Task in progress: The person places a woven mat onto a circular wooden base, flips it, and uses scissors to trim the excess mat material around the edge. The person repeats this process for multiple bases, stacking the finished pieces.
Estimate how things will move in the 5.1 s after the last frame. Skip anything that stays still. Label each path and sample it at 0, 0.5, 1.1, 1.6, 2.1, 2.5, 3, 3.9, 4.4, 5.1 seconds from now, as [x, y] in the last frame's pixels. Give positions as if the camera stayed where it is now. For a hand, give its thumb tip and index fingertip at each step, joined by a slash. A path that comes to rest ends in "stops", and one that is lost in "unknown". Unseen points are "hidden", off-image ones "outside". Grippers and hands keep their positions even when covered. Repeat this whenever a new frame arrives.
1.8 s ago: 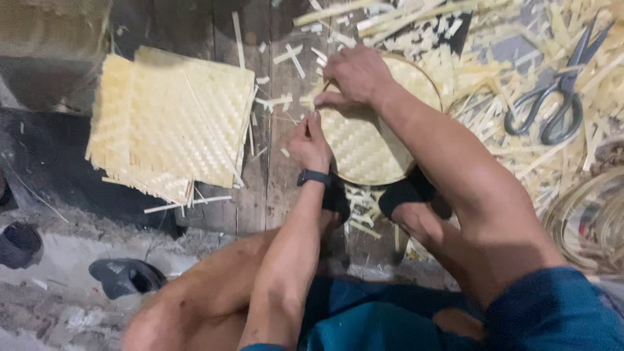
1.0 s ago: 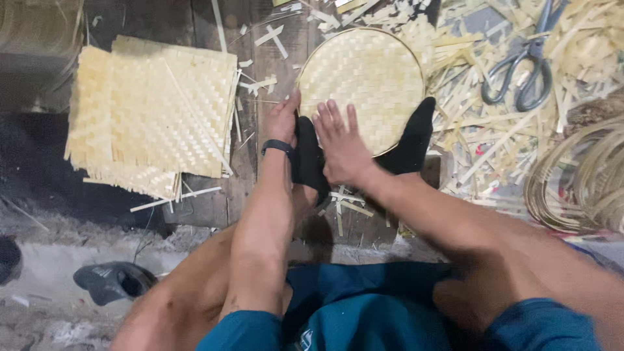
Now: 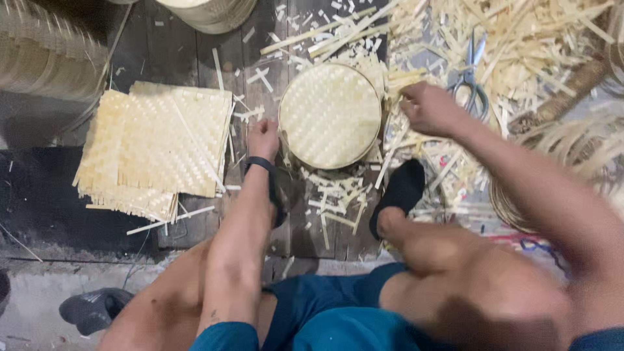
round woven bamboo tray with rim: [330, 116] [328, 120] [339, 91] [344, 102] [352, 113] [360, 120] [356, 128] [363, 118] [366, 124] [355, 122]
round wooden mold with block base: hidden hidden [339, 94] [342, 106] [349, 119] [355, 125] [348, 133] [355, 124] [358, 131] [347, 129]
large metal scissors: [469, 76] [469, 76] [469, 76] [469, 76] [469, 76] [469, 76] [471, 91] [418, 119] [406, 114] [404, 112]
left hand: [273, 119]/[275, 124] [272, 118]/[281, 120] [272, 100]/[290, 104] [273, 121]/[266, 117] [262, 100]/[253, 94] [263, 103]/[254, 95] [365, 163]/[342, 106] [371, 150]/[351, 97] [364, 163]/[369, 104] [372, 148]/[324, 103]
right hand: [401, 105]/[401, 96] [362, 74]/[362, 92] [415, 84]/[394, 84] [323, 139]/[322, 78] [331, 150]/[330, 98] [334, 155]/[334, 104] [449, 123]/[479, 112] [422, 131]/[438, 125] [413, 125]/[428, 116] [409, 121]/[434, 122]

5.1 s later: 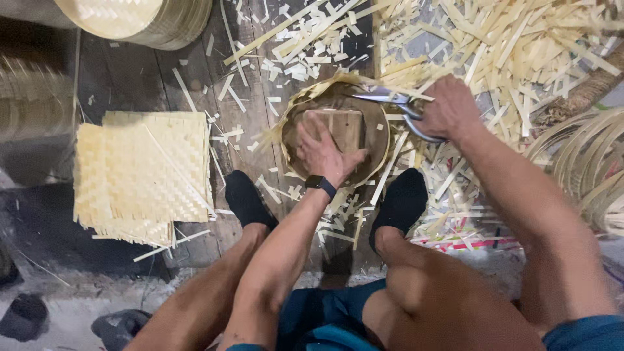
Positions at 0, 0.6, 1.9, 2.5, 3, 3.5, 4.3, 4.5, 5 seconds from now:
round woven bamboo tray with rim: [335, 134] [333, 133] [335, 145] [337, 144] [334, 145] stops
round wooden mold with block base: [335, 135] [334, 135] [335, 146] [337, 144] [334, 145] stops
large metal scissors: [403, 102] [397, 105] [407, 118] [387, 103] [396, 104] [392, 100] [379, 106] [383, 101] [390, 106]
left hand: [366, 152]/[306, 110] [357, 161]/[316, 105] [331, 168]/[354, 123] [358, 169]/[313, 111] [343, 181]/[328, 110] [355, 156]/[306, 110] [355, 167]/[314, 109] [348, 174]/[321, 108] [338, 188]/[346, 121]
right hand: [409, 114]/[440, 111] [400, 123]/[426, 106] [410, 112]/[416, 104] [407, 108]/[419, 98] [410, 110]/[426, 101] [406, 112]/[419, 112] [398, 111]/[417, 94] [402, 108]/[422, 101] [396, 114]/[422, 99]

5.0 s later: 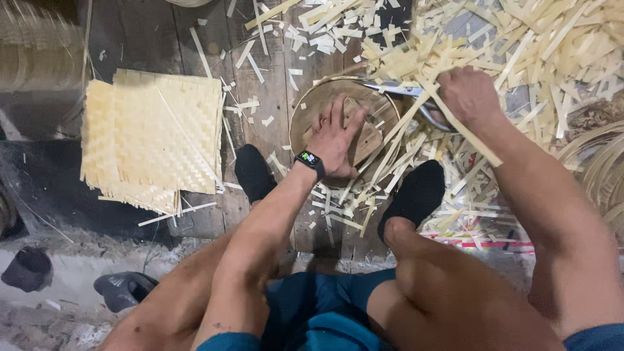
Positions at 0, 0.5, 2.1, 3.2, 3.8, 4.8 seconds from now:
round woven bamboo tray with rim: [346, 132] [343, 131] [351, 137] [366, 113] [354, 103] [342, 92]
round wooden mold with block base: [346, 132] [343, 131] [350, 139] [365, 115] [359, 107] [382, 121]
large metal scissors: [416, 94] [404, 95] [539, 39] stops
left hand: [352, 177]/[368, 107] [380, 158]/[346, 104] [302, 99]/[298, 105] [326, 151]/[331, 149] [322, 152]/[317, 132] [291, 93]/[297, 82]
right hand: [421, 103]/[452, 88] [413, 104]/[440, 80] [564, 31]/[550, 27] [407, 141]/[403, 140] [396, 134]/[434, 97] [391, 148]/[396, 107]

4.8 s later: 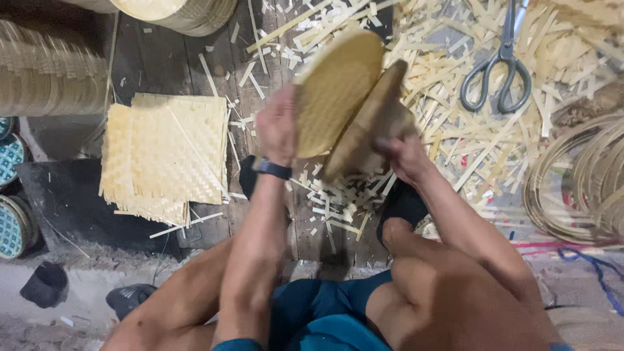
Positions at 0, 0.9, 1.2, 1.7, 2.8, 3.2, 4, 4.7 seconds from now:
round woven bamboo tray with rim: [333, 95] [336, 113] [334, 111] outside hidden hidden hidden hidden
round wooden mold with block base: [371, 122] hidden hidden [336, 97] [336, 97] [336, 97] [336, 97] hidden
square woven bamboo mat: [177, 148] [177, 148] [177, 148] [177, 148] [177, 148] [164, 135] [165, 139] [297, 78]
left hand: [289, 93]/[294, 87] [280, 77]/[275, 81] [399, 121]/[379, 97] [245, 69]/[258, 51] [218, 81]/[180, 46] [211, 147]/[206, 147] [214, 163]/[201, 161] [300, 160]/[305, 142]
right hand: [379, 143]/[383, 110] [403, 156]/[404, 156] [401, 154]/[404, 155] [400, 152]/[401, 152] [400, 148]/[402, 147] [402, 146]/[405, 146] [404, 144]/[407, 144] [418, 117]/[410, 121]

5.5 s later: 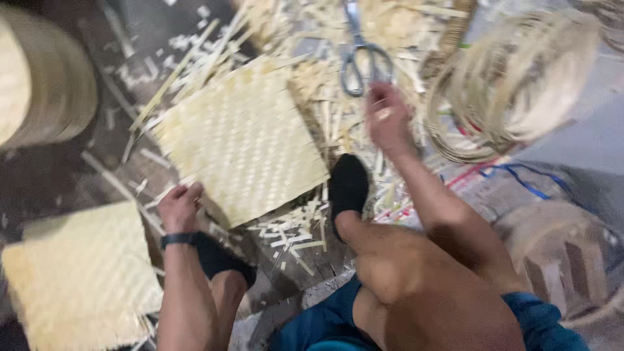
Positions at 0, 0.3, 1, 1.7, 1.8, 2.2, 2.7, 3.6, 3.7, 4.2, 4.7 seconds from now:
thin bamboo hoop: hidden [537, 79] [285, 55] [254, 109] [238, 105] [240, 106] [262, 123] [241, 124] [245, 123] [256, 134] [258, 133]
left hand: [199, 185]/[196, 189] [194, 180]/[183, 181] [146, 123]/[189, 97] [154, 161]/[178, 183] [143, 166]/[168, 184] [143, 173]/[169, 188] [141, 163]/[130, 157] [167, 169]/[172, 162] [177, 163]/[179, 158] [202, 165]/[196, 161] [206, 164]/[199, 163]
right hand: [369, 104]/[374, 92] [510, 110]/[513, 107] [425, 72]/[413, 80] [309, 19]/[314, 58] [310, 35]/[302, 73] [304, 39]/[305, 60] [285, 97]/[269, 98] [288, 98]/[288, 92] [291, 105]/[291, 97] [298, 114]/[299, 106] [299, 114]/[300, 107]

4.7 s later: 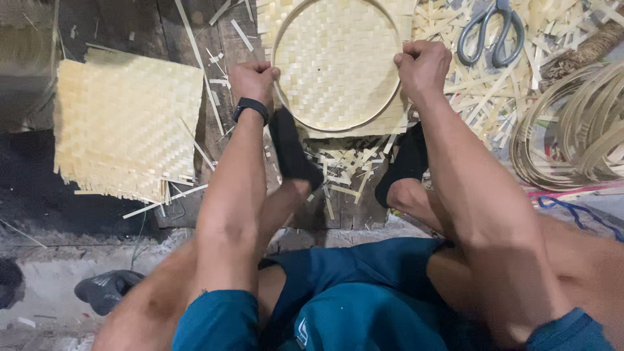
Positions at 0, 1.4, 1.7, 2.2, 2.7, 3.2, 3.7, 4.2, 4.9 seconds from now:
square woven bamboo mat: [336, 60] [339, 55] [344, 65] [335, 71] [331, 68] [334, 78] [326, 53] [327, 43] [342, 70]
thin bamboo hoop: [337, 61] [344, 66] [344, 71] [335, 74] [334, 72] [338, 78] [326, 53] [327, 45] hidden
left hand: [275, 71]/[268, 67] outside outside/[322, 2] outside/[311, 9] [260, 30]/[253, 29] [270, 52]/[269, 66] [245, 71]/[238, 71] [231, 57]/[251, 57] [265, 68]/[270, 75]
right hand: [399, 55]/[404, 48] [328, 66]/[326, 44] outside/[358, 1] outside/[372, 25] [276, 7]/[300, 5] [285, 13]/outside [446, 80]/[461, 63] [419, 39]/[407, 52] [317, 120]/[318, 45]

